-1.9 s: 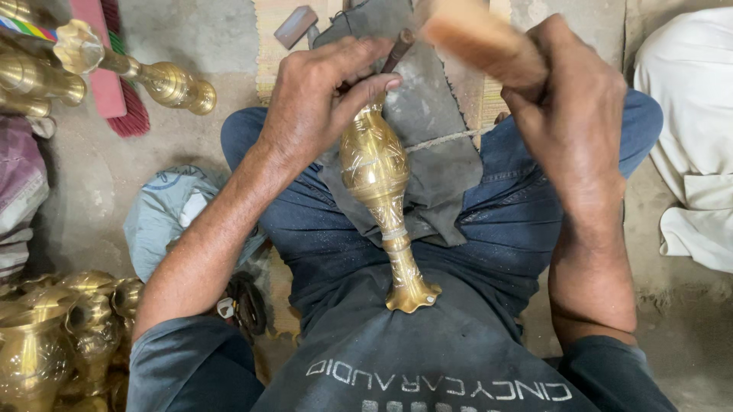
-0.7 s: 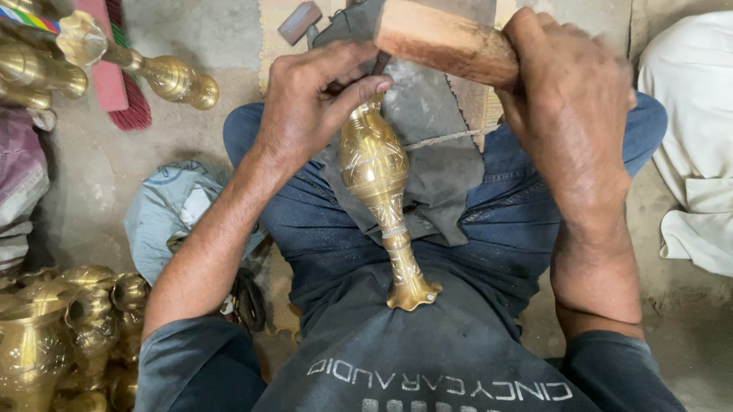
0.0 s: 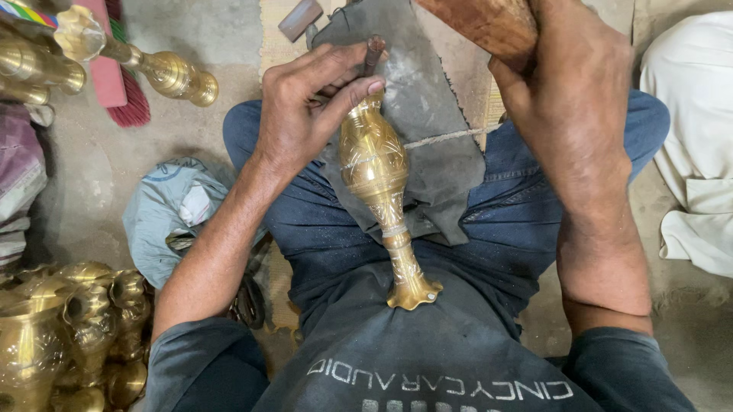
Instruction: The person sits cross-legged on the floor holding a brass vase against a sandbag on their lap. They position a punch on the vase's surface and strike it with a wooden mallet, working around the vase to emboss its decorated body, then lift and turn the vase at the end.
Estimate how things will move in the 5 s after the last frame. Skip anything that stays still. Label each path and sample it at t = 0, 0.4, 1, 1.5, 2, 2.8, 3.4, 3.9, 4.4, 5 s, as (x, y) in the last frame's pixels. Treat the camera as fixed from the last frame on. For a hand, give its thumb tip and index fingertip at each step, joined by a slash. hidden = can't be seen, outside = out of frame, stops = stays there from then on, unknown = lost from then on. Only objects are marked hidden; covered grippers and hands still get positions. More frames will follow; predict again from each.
engraved brass vase: (381, 195) (381, 195) (441, 200) (441, 200) (441, 200) (433, 197) stops
metal punch: (372, 59) (368, 63) (333, 19) (457, 33) (411, 44) (452, 77) (456, 69) (457, 78) (478, 85) (459, 78)
wooden mallet block: (493, 23) (462, 9) (374, 2) (434, 16) (493, 28) (565, 61) (585, 47) (563, 65) (636, 64) (566, 72)
grey cloth pad: (418, 132) (418, 132) (420, 151) (402, 129) (406, 138) stops
left hand: (376, 90)/(372, 52) (374, 92)/(365, 53) (357, 43)/(351, 18) (463, 64)/(461, 36) (425, 68)/(422, 34) (453, 101)/(450, 66) (455, 100)/(460, 53) (454, 95)/(456, 51) (464, 111)/(479, 71) (455, 100)/(463, 54)
right hand: (505, 67)/(522, 23) (505, 57)/(510, 3) (380, 54)/outside (451, 60)/(466, 8) (476, 73)/(507, 15) (617, 89)/(634, 44) (629, 105)/(641, 78) (608, 98)/(645, 73) (619, 88)/(652, 65) (608, 99)/(638, 77)

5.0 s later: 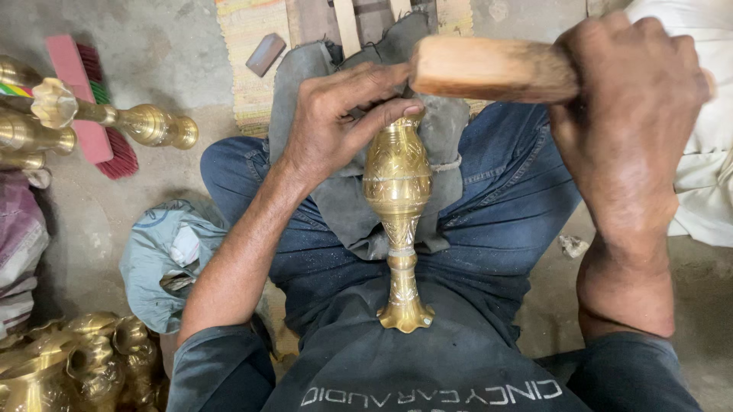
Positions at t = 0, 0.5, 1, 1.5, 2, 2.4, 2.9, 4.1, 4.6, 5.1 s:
metal punch: (409, 92) (406, 83) (409, 79) (401, 84) (396, 98) (395, 86) (390, 95) (321, 131) (341, 108) (365, 81)
wooden mallet block: (510, 71) (525, 56) (547, 39) (510, 49) (498, 63) (549, 40) (489, 71) (461, 164) stops
left hand: (409, 112)/(408, 69) (405, 110)/(405, 72) (408, 111)/(408, 71) (402, 109)/(402, 69) (402, 112)/(399, 77) (397, 112)/(400, 74) (391, 118)/(379, 91) (333, 125)/(323, 107) unknown
right hand: (556, 91)/(576, 67) (575, 98)/(579, 68) (571, 97)/(578, 64) (576, 92)/(580, 64) (577, 90)/(580, 65) (575, 93)/(578, 69) (562, 92)/(567, 72) (390, 216)/(416, 164) (433, 212)/(405, 199) (428, 225)/(434, 186)

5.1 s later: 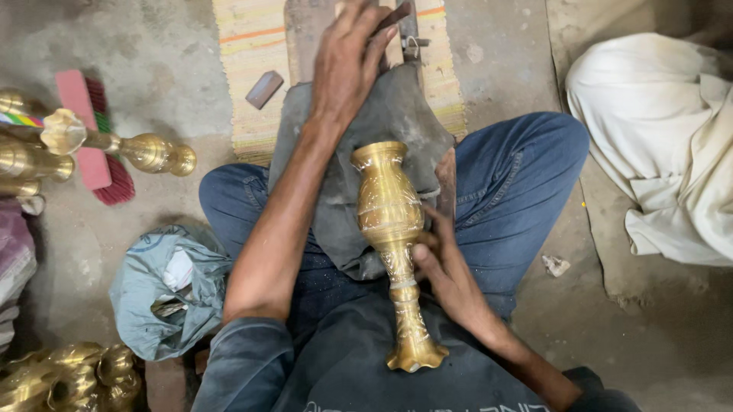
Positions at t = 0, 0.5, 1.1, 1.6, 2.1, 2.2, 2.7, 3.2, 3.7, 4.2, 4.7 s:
metal punch: (358, 113) (383, 85) (329, 88) (398, 122) (402, 123) (395, 122) (401, 119) (401, 120) (416, 125) (416, 113) (405, 109)
wooden mallet block: (446, 192) (446, 192) (445, 223) (502, 167) (474, 92) (472, 97) (481, 100) (483, 109) (505, 113) (517, 103) (482, 104)
right hand: (418, 246)/(423, 210) (401, 256)/(401, 225) (422, 247)/(425, 197) (470, 206)/(510, 159) (490, 135)/(513, 83) (505, 125)/(520, 75) (517, 122)/(530, 103) (513, 130)/(533, 112) (512, 133)/(533, 115) (508, 131)/(529, 123) (511, 133)/(533, 110)

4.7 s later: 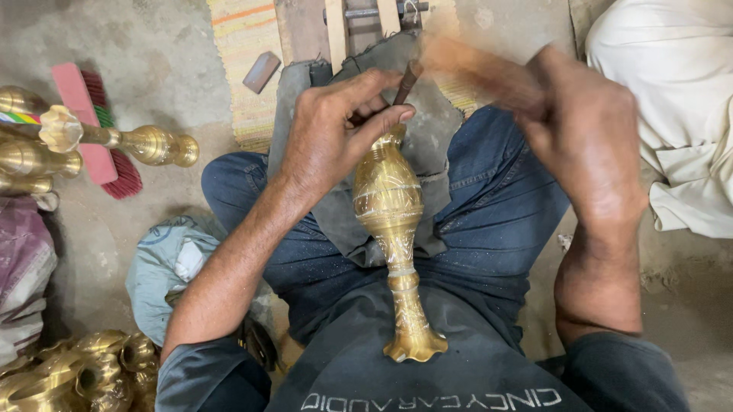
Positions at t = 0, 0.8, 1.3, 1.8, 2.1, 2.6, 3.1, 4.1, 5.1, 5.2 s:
metal punch: (405, 86) (407, 90) (400, 90) (406, 84) (394, 91) (399, 95) (391, 90) (377, 106) hidden hidden
wooden mallet block: (490, 76) (485, 80) (487, 82) (519, 59) (475, 75) (486, 74) (488, 68) (461, 72) (455, 79) (445, 79)
left hand: (405, 117)/(401, 79) (408, 117)/(403, 80) (402, 119)/(397, 81) (404, 117)/(398, 78) (400, 116)/(392, 81) (400, 124)/(394, 84) (391, 119)/(385, 84) (385, 125)/(377, 92) (377, 131)/(373, 107) (379, 127)/(375, 95)
right hand: (522, 106)/(547, 79) (510, 100)/(541, 82) (514, 105)/(537, 83) (511, 98)/(540, 78) (509, 93)/(537, 75) (524, 96)/(548, 70) (524, 86)/(543, 71) (518, 88)/(532, 59) (513, 93)/(521, 69) (512, 91)/(519, 66)

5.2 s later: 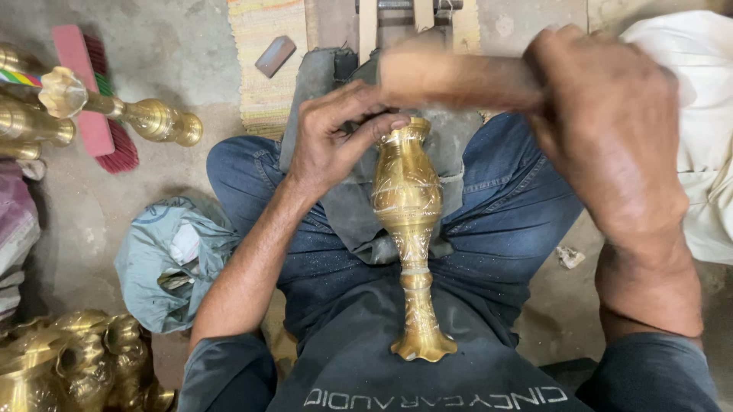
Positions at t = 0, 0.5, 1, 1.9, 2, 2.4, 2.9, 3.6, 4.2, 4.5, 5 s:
metal punch: hidden (384, 103) (380, 111) (371, 113) (365, 103) (366, 109) (313, 110) (318, 117) (426, 91) (422, 92) (419, 88)
wooden mallet block: (479, 80) (482, 64) (470, 66) (453, 64) (446, 35) (438, 58) (494, 42) (477, 212) (473, 214) (527, 136) (527, 36)
left hand: (400, 123)/(401, 90) (395, 119)/(387, 89) (390, 124)/(388, 99) (380, 124)/(373, 97) (381, 124)/(371, 97) (378, 123)/(374, 105) (331, 115)/(326, 108) (336, 126)/(329, 106) (422, 119)/(422, 80) (420, 121)/(418, 82) (416, 121)/(415, 86)
right hand: (541, 100)/(554, 75) (544, 76)/(554, 59) (537, 78)/(540, 40) (531, 73)/(540, 41) (530, 74)/(539, 41) (530, 75)/(543, 44) (534, 98)/(560, 70) (425, 306)/(410, 299) (464, 248)/(491, 219) (509, 178)/(546, 143) (541, 62)/(570, 42)

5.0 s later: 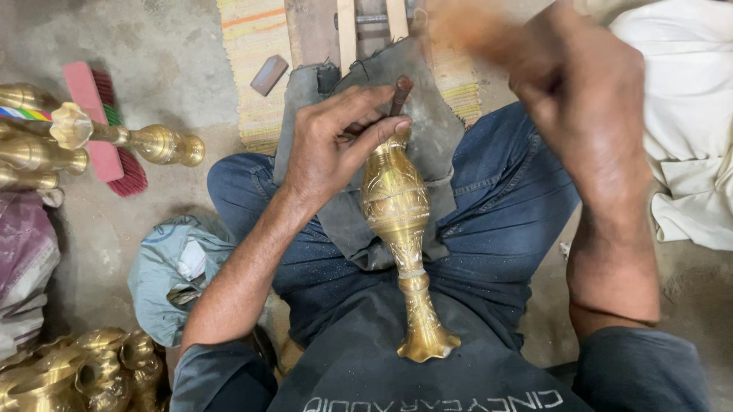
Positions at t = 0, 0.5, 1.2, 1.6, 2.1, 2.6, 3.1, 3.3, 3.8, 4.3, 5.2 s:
metal punch: (400, 96) (400, 102) (397, 103) (401, 96) (392, 106) (388, 99) (386, 102) (386, 102) (383, 111) (380, 111) (270, 144)
wooden mallet block: (498, 39) (479, 77) (497, 70) (510, 59) (475, 80) (479, 68) (491, 49) (492, 45) (470, 76) (472, 69) (461, 198)
left hand: (400, 128)/(396, 95) (403, 127)/(395, 91) (396, 132)/(397, 95) (401, 128)/(397, 90) (397, 129)/(388, 92) (393, 126)/(384, 90) (391, 131)/(388, 95) (392, 130)/(385, 93) (390, 132)/(378, 98) (388, 131)/(376, 97) (286, 146)/(277, 131)
right hand: (515, 63)/(541, 42) (521, 100)/(537, 77) (520, 85)/(548, 73) (507, 94)/(538, 72) (519, 94)/(538, 80) (528, 87)/(535, 65) (528, 84)/(540, 65) (528, 90)/(540, 70) (533, 87)/(539, 71) (532, 83)/(537, 63) (461, 275)/(412, 262)

